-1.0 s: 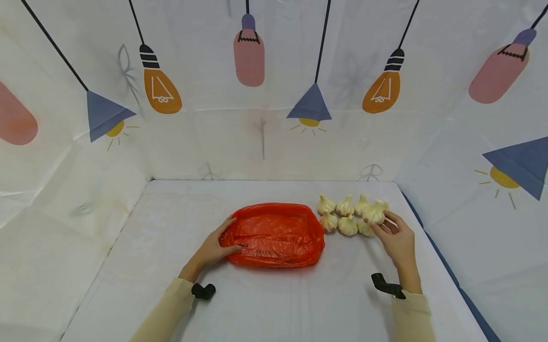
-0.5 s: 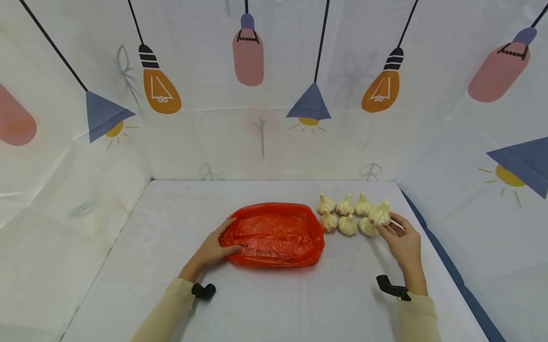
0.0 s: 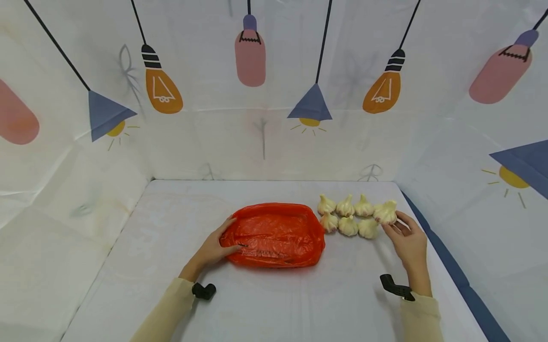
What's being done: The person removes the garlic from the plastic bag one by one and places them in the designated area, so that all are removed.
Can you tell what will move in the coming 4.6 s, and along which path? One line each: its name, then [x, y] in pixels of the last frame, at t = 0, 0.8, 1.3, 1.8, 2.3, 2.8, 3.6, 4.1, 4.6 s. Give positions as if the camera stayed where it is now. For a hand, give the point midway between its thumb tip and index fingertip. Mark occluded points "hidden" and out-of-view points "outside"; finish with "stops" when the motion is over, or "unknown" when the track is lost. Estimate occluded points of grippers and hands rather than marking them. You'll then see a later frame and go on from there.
white garlic bulb: [386, 214] [392, 222] [389, 228] [388, 229] stops
right hand: [394, 220] [400, 228] [399, 233] stops

